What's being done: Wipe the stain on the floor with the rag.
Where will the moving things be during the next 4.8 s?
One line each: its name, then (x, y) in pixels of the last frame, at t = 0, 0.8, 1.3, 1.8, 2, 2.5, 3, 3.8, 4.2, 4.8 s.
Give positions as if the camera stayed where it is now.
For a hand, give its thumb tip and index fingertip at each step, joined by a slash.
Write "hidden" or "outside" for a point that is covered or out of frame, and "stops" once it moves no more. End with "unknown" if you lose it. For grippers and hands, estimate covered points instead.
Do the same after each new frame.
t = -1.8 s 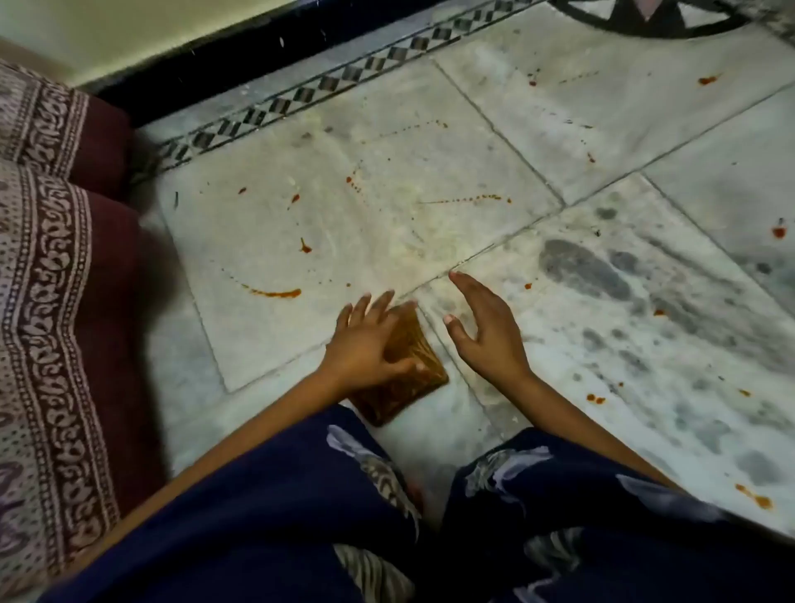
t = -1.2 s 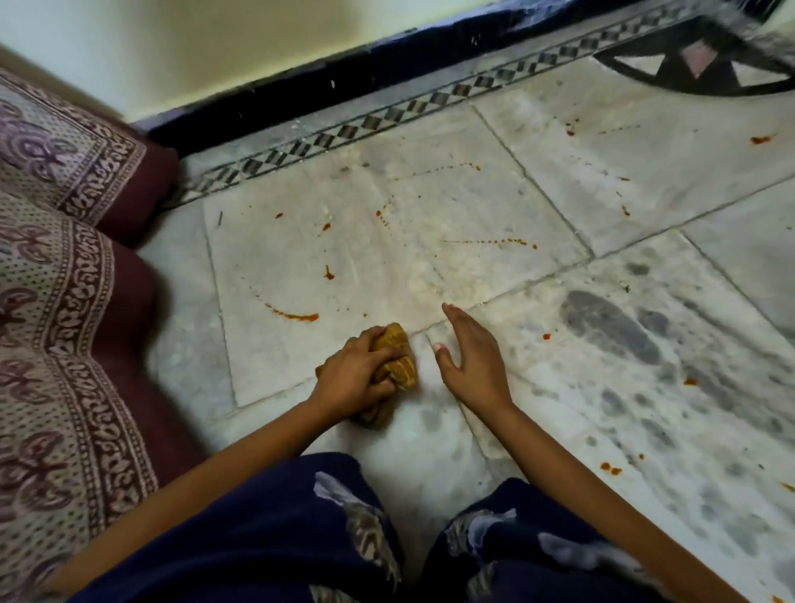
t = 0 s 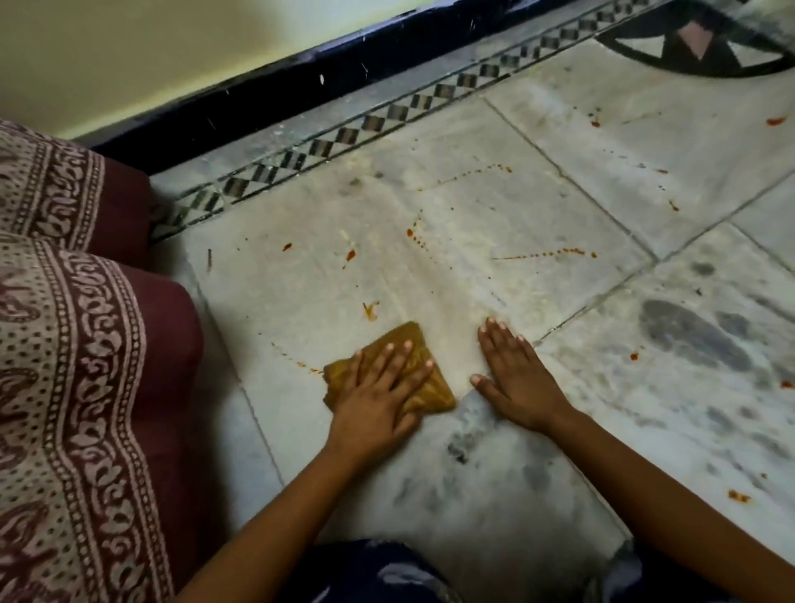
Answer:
mustard-brown rag: (389, 373) (363, 330) (339, 343) (329, 332) (298, 371) (295, 343) (272, 305) (278, 211) (267, 226) (293, 234)
left hand: (416, 410)/(424, 365) (403, 348)/(401, 308) (380, 363)/(370, 319) (374, 356)/(364, 312) (337, 397)/(329, 352) (331, 370)/(326, 323) (302, 324)/(292, 288) (315, 212)/(302, 193) (301, 234)/(291, 208) (335, 226)/(318, 207)
right hand: (474, 376)/(483, 323) (449, 356)/(460, 319) (450, 361)/(461, 321) (452, 365)/(462, 324) (452, 361)/(463, 320) (395, 330)/(404, 288) (375, 302)/(386, 263) (377, 304)/(386, 264) (377, 306)/(390, 265) (398, 303)/(411, 267)

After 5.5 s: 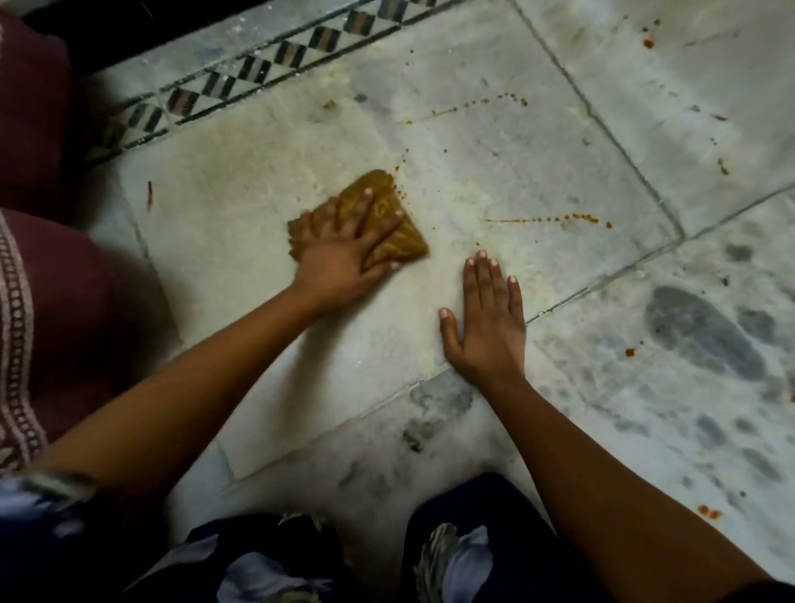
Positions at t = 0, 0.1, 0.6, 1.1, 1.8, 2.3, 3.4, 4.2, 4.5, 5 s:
mustard-brown rag: (359, 224) (318, 208) (349, 199) (354, 188) (354, 78) (371, 61) (484, 50) (476, 77) (507, 135) (486, 154)
left hand: (399, 262)/(396, 212) (359, 232)/(350, 186) (376, 229)/(380, 185) (383, 229)/(392, 181) (397, 93)/(387, 58) (415, 75)/(402, 44) (525, 79)/(520, 46) (503, 111)/(511, 68) (538, 180)/(551, 144) (514, 190)/(532, 153)
right hand: (447, 307)/(475, 261) (443, 309)/(471, 263) (446, 309)/(474, 265) (476, 249)/(512, 210) (474, 221)/(503, 189) (473, 218)/(499, 183) (473, 224)/(499, 191) (483, 224)/(506, 204) (526, 264)/(565, 235) (536, 279)/(579, 253)

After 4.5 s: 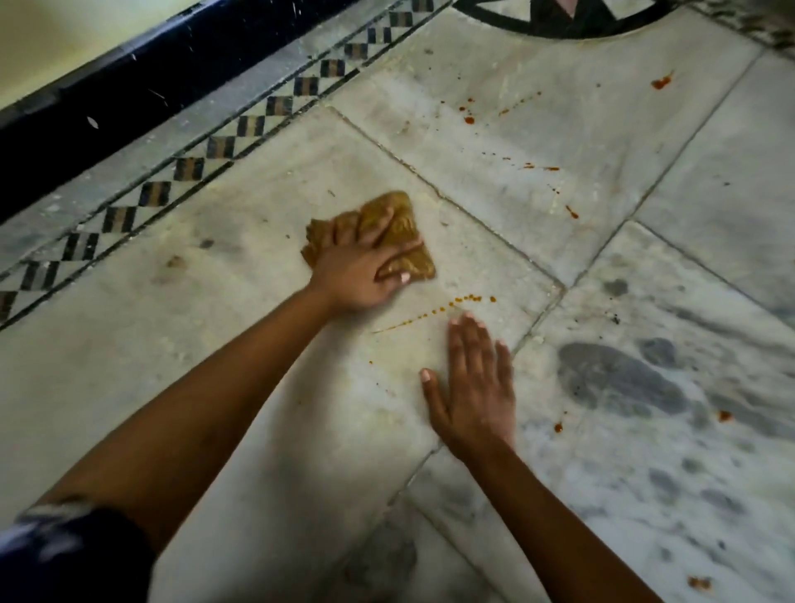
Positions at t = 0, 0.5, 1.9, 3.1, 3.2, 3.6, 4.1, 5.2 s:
mustard-brown rag: (370, 240) (356, 263) (282, 323) (489, 277) (471, 294) (473, 268) (434, 218) (413, 319)
left hand: (413, 275)/(416, 233) (395, 290)/(401, 248) (330, 340)/(314, 292) (522, 317)/(532, 275) (495, 346)/(512, 298) (513, 306)/(512, 262) (479, 246)/(463, 205) (439, 297)/(436, 284)
right hand: (429, 365)/(458, 319) (444, 378)/(479, 333) (469, 383)/(504, 333) (476, 387)/(520, 347) (475, 386)/(519, 347) (471, 386)/(516, 344) (470, 382)/(516, 340) (506, 375)/(544, 327)

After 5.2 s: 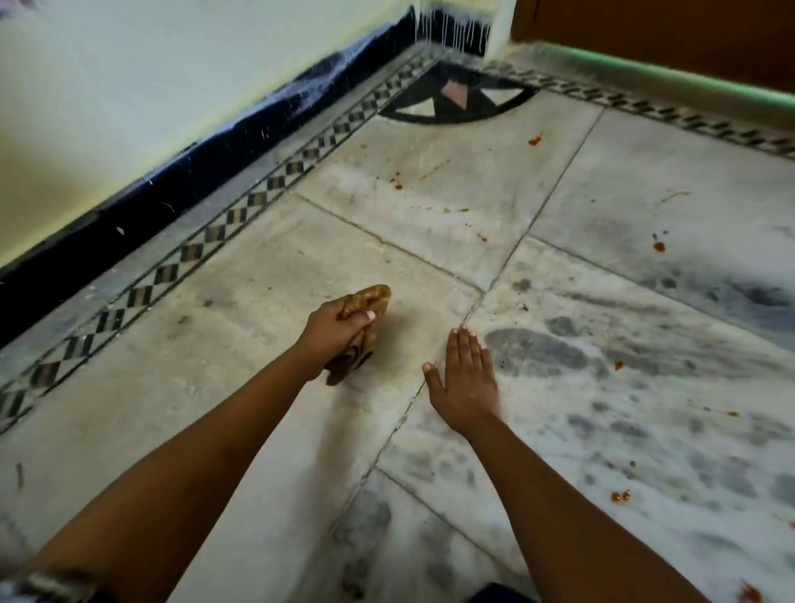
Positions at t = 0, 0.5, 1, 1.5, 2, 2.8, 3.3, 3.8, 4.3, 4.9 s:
mustard-brown rag: (358, 329) (409, 245) (384, 214) (340, 190) (338, 185) (399, 168) (428, 174) (422, 172) (386, 183) (362, 172)
left hand: (372, 309)/(372, 304) (424, 216)/(426, 242) (386, 187)/(382, 191) (357, 182)/(344, 176) (366, 187)/(352, 170) (419, 180)/(419, 162) (448, 191)/(449, 173) (443, 187)/(442, 168) (412, 185)/(399, 167) (385, 172)/(369, 154)
right hand: (428, 358)/(458, 325) (520, 283)/(540, 252) (493, 258)/(513, 233) (477, 240)/(503, 225) stops

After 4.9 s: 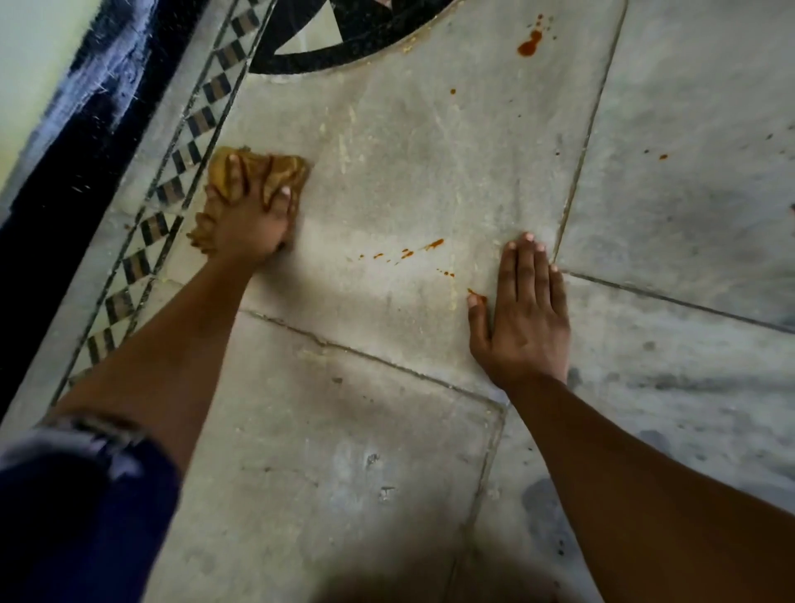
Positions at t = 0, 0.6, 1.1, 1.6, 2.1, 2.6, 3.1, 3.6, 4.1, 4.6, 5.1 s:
mustard-brown rag: (248, 196) (342, 141) (421, 58) (433, 32) outside outside (493, 1) outside (506, 94) (472, 76) (346, 190)
left hand: (286, 187)/(247, 155) (392, 141)/(370, 105) (441, 34)/(423, 36) (481, 24)/outside outside (583, 0)/outside (547, 4)/outside outside (539, 115)/(555, 72) (525, 86)/(517, 41) (371, 200)/(363, 166)
right hand: (477, 292)/(517, 243) (475, 290)/(520, 232) (530, 200)/(579, 146) (529, 204)/(577, 156) (529, 205)/(582, 161) (528, 208)/(579, 166) (525, 207)/(574, 164) (528, 214)/(577, 172) (526, 211)/(588, 169) (527, 210)/(596, 156) (492, 313)/(530, 253)

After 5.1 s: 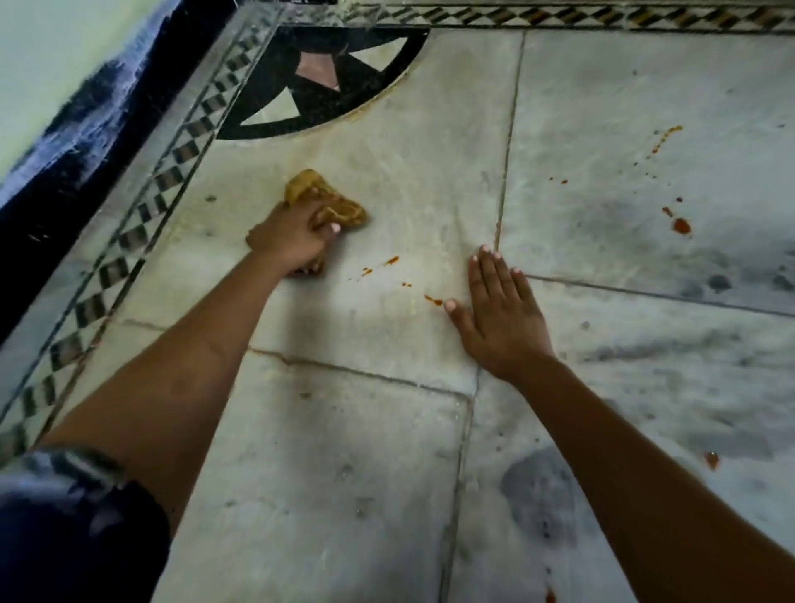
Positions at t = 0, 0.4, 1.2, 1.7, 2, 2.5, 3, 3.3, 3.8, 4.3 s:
mustard-brown rag: (311, 215) (284, 245) (353, 218) (287, 209) (380, 289) (403, 295) (411, 302) (293, 238) (302, 242) (404, 283)
left hand: (334, 222)/(325, 196) (315, 256)/(293, 226) (405, 223)/(382, 193) (333, 207)/(308, 182) (417, 325)/(418, 270) (439, 333)/(439, 282) (453, 342)/(452, 290) (333, 234)/(312, 206) (331, 255)/(326, 222) (419, 284)/(418, 256)
right hand: (449, 300)/(476, 252) (452, 316)/(481, 268) (444, 310)/(481, 258) (442, 312)/(483, 258) (442, 344)/(486, 269) (451, 352)/(513, 273) (453, 356)/(518, 277) (451, 356)/(517, 275) (452, 359)/(519, 275) (516, 331)/(558, 288)

